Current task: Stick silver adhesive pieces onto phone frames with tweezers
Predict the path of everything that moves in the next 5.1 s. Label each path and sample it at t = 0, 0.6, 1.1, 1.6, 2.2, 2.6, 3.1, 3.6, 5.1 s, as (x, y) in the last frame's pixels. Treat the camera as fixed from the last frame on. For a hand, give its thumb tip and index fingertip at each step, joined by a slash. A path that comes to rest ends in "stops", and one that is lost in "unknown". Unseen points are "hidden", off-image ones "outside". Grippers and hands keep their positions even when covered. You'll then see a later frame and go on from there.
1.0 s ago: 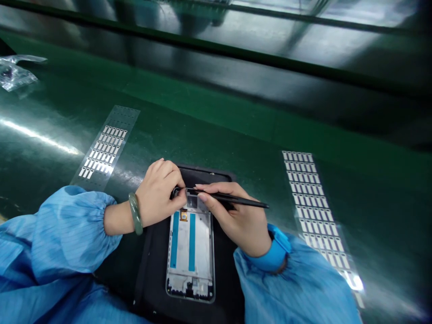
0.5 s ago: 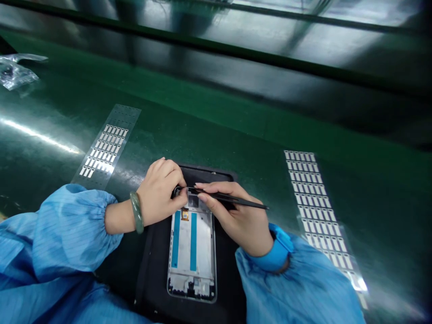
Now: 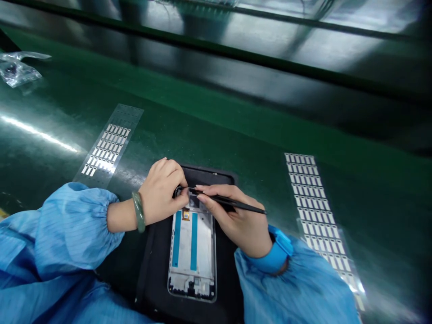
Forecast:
black tweezers: (228, 201) (233, 198) (237, 197) (236, 195) (224, 193) (221, 195) (220, 193) (206, 182) (207, 186)
left hand: (184, 187)/(184, 188) (184, 188)/(185, 189) (188, 192)/(185, 188) (186, 199)/(185, 187) (188, 209)/(186, 188) (187, 208)/(186, 188) unknown
right hand: (201, 196)/(202, 192) (205, 195)/(208, 188) (208, 192)/(212, 187) (209, 190)/(211, 185) (200, 188)/(200, 183) (198, 189)/(196, 185) (198, 189)/(197, 185) (191, 184)/(190, 178) (192, 185)/(189, 185)

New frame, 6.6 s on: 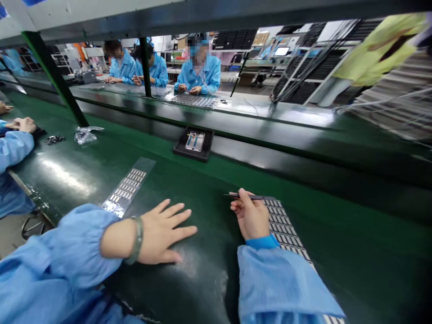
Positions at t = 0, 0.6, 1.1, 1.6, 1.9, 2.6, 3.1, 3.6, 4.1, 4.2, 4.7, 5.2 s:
black tweezers: (246, 196) (232, 204) (246, 306) (265, 296) (258, 301) (266, 309) (272, 318) (262, 315) (264, 320) (264, 320) (263, 303) (250, 273)
partly used clear sheet of silver adhesive pieces: (128, 187) (194, 224) (208, 232) (202, 247) (203, 248) (200, 257) stops
left hand: (181, 249)/(194, 223) (202, 317)/(211, 265) (211, 278)/(221, 258) (226, 312)/(236, 282) (230, 319)/(242, 292) outside/(245, 300) outside/(244, 299) outside/(243, 298) outside/(243, 299) outside/(243, 298) outside/(243, 298) outside/(243, 298)
right hand: (239, 189)/(240, 191) (227, 203)/(224, 199) (240, 294)/(235, 279) (254, 284)/(254, 281) (252, 292)/(252, 285) (257, 296)/(258, 294) (257, 301)/(260, 303) (254, 302)/(252, 304) (253, 304)/(254, 306) (253, 304)/(254, 307) (257, 294)/(254, 284) (244, 266)/(243, 260)

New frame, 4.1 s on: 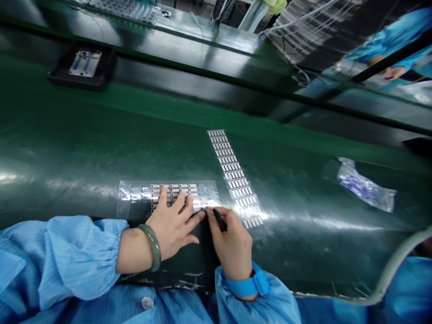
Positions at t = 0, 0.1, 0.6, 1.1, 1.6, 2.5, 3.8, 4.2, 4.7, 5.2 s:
black tweezers: (218, 219) (219, 218) (217, 209) (208, 194) (206, 191) (201, 190) (205, 197) (204, 196) (205, 200) (205, 202)
right hand: (211, 212)/(211, 213) (211, 213)/(212, 213) (213, 205)/(211, 200) (204, 191)/(202, 187) (201, 189)/(201, 187) (199, 188)/(197, 186) (199, 192)/(200, 190) (199, 193)/(199, 193) (198, 196)/(197, 197) (200, 197)/(200, 197)

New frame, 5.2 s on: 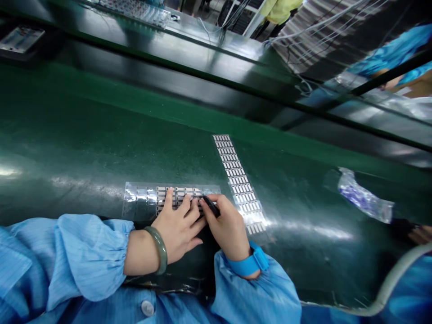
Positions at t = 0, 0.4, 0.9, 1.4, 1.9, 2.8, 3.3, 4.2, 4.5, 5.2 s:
black tweezers: (211, 206) (213, 211) (218, 214) (228, 220) (222, 218) (211, 186) (215, 192) (208, 191) (208, 192) (214, 193)
right hand: (206, 201)/(205, 201) (208, 207)/(206, 204) (210, 210)/(209, 206) (212, 212)/(213, 209) (212, 213)/(212, 211) (203, 186)/(202, 182) (205, 188)/(204, 183) (203, 190)/(200, 187) (203, 190)/(200, 185) (206, 190)/(203, 185)

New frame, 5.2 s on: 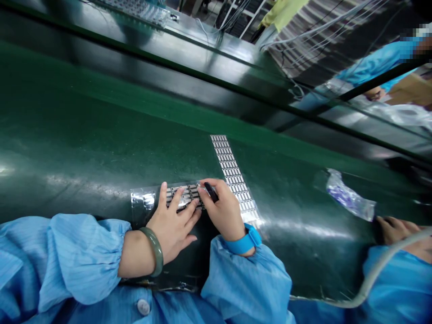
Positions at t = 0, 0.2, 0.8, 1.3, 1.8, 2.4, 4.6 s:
black tweezers: (211, 192) (205, 193) (206, 194) (209, 198) (220, 205) (220, 210) (216, 217)
right hand: (203, 188)/(200, 184) (199, 191)/(197, 187) (201, 193)/(198, 189) (203, 195)/(202, 194) (207, 200)/(206, 197) (208, 204)/(208, 200) (209, 211)/(207, 204)

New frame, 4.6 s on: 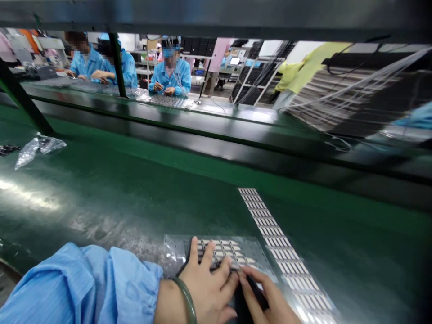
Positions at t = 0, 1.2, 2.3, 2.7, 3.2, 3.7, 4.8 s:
black tweezers: (257, 292) (234, 251) (234, 251) (234, 250) (232, 249) (234, 247) (243, 260)
left hand: (242, 313)/(240, 272) (236, 315)/(229, 269) (236, 319)/(230, 273) (237, 320)/(232, 276) (237, 317)/(233, 273) stops
right hand: (245, 280)/(243, 270) (229, 247)/(226, 244) (230, 247)/(227, 244) (229, 248)/(226, 243) (230, 249)/(224, 243) (229, 246)/(225, 242) (232, 253)/(230, 246)

